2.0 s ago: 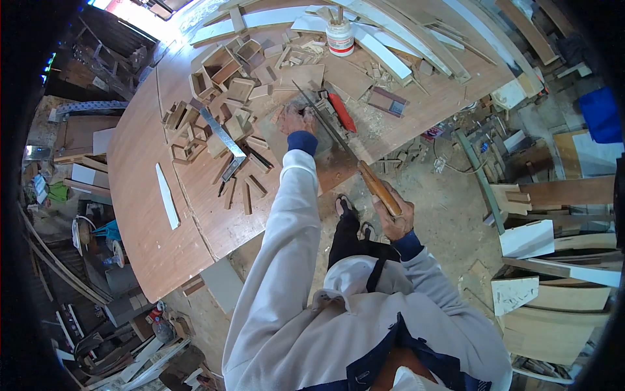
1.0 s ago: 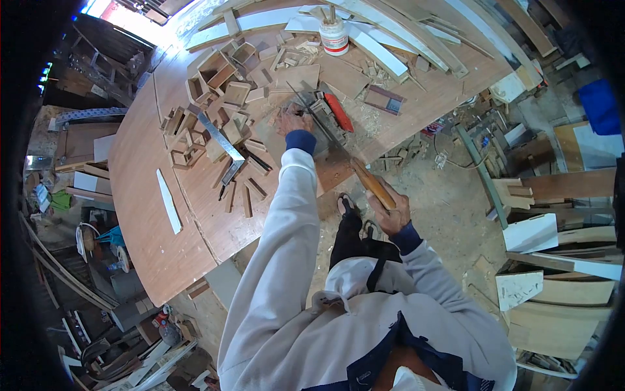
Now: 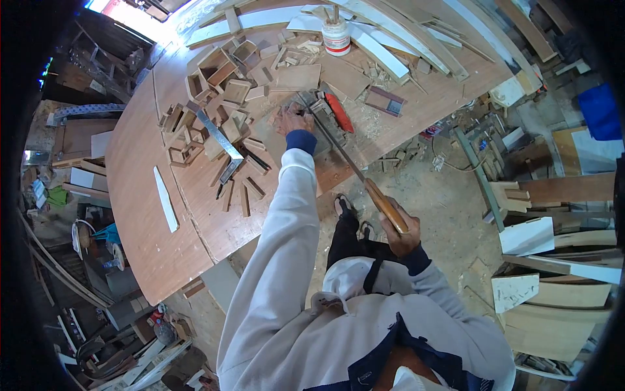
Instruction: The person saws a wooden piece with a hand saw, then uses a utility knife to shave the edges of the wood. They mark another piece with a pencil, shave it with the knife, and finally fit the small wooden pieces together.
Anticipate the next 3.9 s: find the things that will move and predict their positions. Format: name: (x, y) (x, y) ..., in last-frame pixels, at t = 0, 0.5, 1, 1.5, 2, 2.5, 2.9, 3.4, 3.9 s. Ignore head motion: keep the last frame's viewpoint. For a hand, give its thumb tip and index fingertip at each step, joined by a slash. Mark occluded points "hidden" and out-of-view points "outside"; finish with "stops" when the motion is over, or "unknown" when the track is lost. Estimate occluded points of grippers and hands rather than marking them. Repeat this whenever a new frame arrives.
hand saw with wooden handle: (355, 170) (353, 164) (342, 150) (340, 147) (339, 147) (350, 166) (353, 171) stops
right hand: (381, 213)/(383, 198) (382, 210)/(382, 197) (374, 196)/(376, 180) (367, 194)/(371, 178) (364, 194)/(370, 177) (376, 213)/(381, 195) (379, 220)/(382, 202) stops

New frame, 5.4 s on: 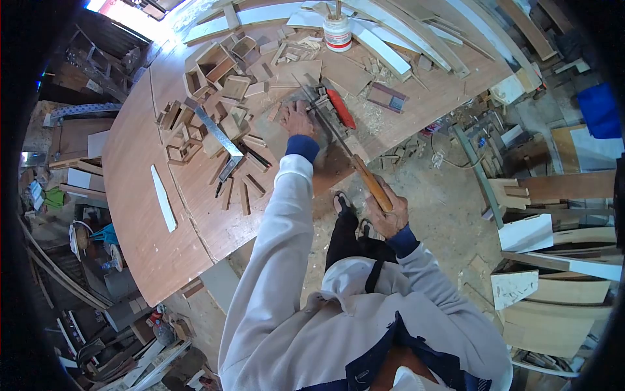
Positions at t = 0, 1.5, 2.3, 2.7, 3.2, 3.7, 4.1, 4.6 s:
hand saw with wooden handle: (345, 148) (366, 166) (372, 166) (373, 167) (369, 162) (365, 159) (365, 160) (371, 172)
left hand: (311, 119)/(303, 104) (317, 120)/(306, 103) (321, 109)/(314, 99) (320, 109)/(315, 101) (322, 110)/(317, 101) (317, 112)/(309, 98) stops
right hand: (369, 196)/(375, 176) (390, 216)/(394, 199) (395, 216)/(401, 199) (397, 217)/(402, 199) (393, 213)/(398, 196) (386, 208)/(391, 191) (388, 207)/(392, 192) (394, 220)/(398, 204)

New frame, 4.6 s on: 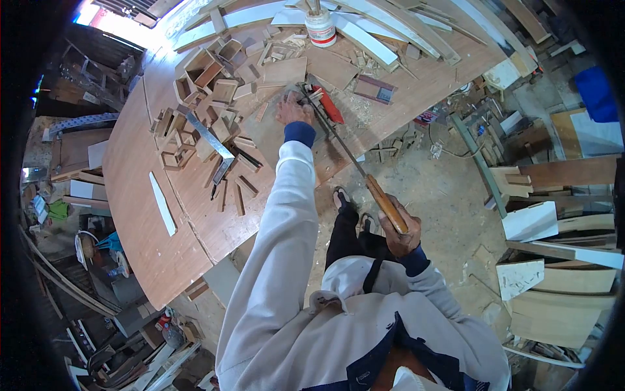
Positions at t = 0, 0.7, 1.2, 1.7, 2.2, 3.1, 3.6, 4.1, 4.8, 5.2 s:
hand saw with wooden handle: (357, 166) (354, 157) (354, 157) (346, 146) (346, 150) (340, 137) (342, 137) (345, 146) (350, 153) (341, 141)
right hand: (384, 214)/(387, 198) (379, 205)/(385, 187) (379, 203)/(381, 188) (374, 198)/(378, 181) (371, 196)/(373, 181) (366, 187)/(372, 166) (369, 186)/(374, 166) (374, 195)/(376, 174) (376, 202)/(381, 182) (375, 196)/(378, 175)

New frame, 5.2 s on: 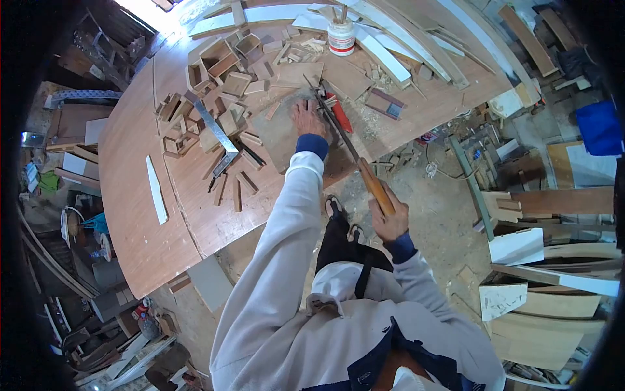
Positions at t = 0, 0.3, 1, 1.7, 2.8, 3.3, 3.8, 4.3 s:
hand saw with wooden handle: (352, 149) (362, 163) (348, 141) (361, 163) (359, 159) (363, 167) (349, 144) (348, 141)
right hand: (378, 206)/(384, 186) (382, 214)/(389, 195) (370, 191)/(376, 174) (382, 214)/(389, 194) (382, 211)/(389, 191) (384, 220)/(391, 200) (371, 195)/(378, 174) (371, 194)/(376, 176)

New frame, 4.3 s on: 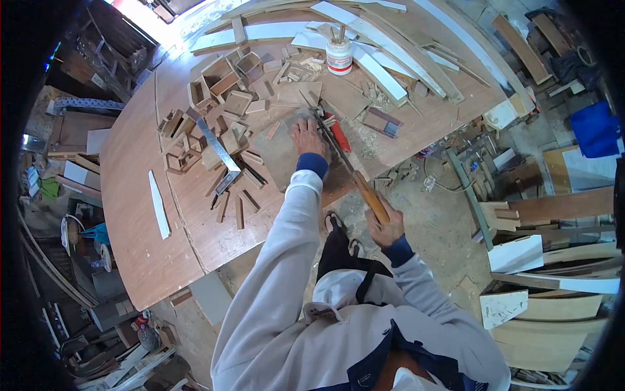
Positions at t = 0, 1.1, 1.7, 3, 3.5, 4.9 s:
hand saw with wooden handle: (347, 161) (348, 163) (363, 189) (352, 167) (359, 179) (351, 164)
right hand: (369, 212)/(374, 194) (367, 213)/(372, 196) (379, 237)/(385, 217) (375, 214)/(379, 195) (378, 225)/(384, 205) (373, 212)/(378, 194)

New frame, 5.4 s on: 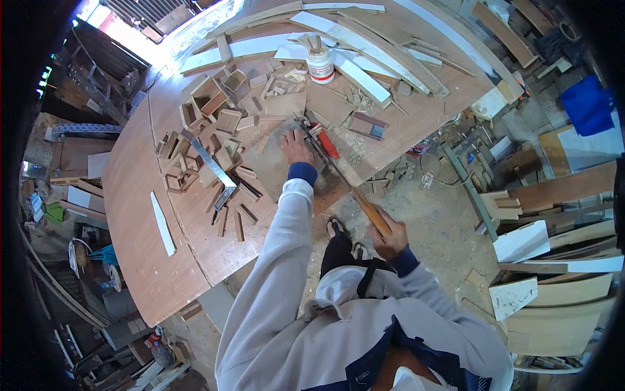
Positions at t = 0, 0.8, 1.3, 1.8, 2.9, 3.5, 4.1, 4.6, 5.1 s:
hand saw with wooden handle: (346, 181) (341, 176) (352, 190) (354, 194) (347, 182) (358, 188) (354, 170) (338, 144) (324, 119)
left hand: (304, 147)/(302, 133) (307, 149)/(301, 133) (302, 146)/(300, 132) (303, 148)/(300, 132) (304, 146)/(301, 133) (304, 148)/(298, 132) (292, 150)/(290, 133) stops
right hand: (370, 225)/(374, 205) (367, 222)/(371, 203) (373, 234)/(378, 215) (376, 238)/(380, 218) (373, 226)/(376, 208) (380, 235)/(383, 219) (378, 216)/(383, 198) (363, 189)/(367, 166) (359, 165)/(354, 141)

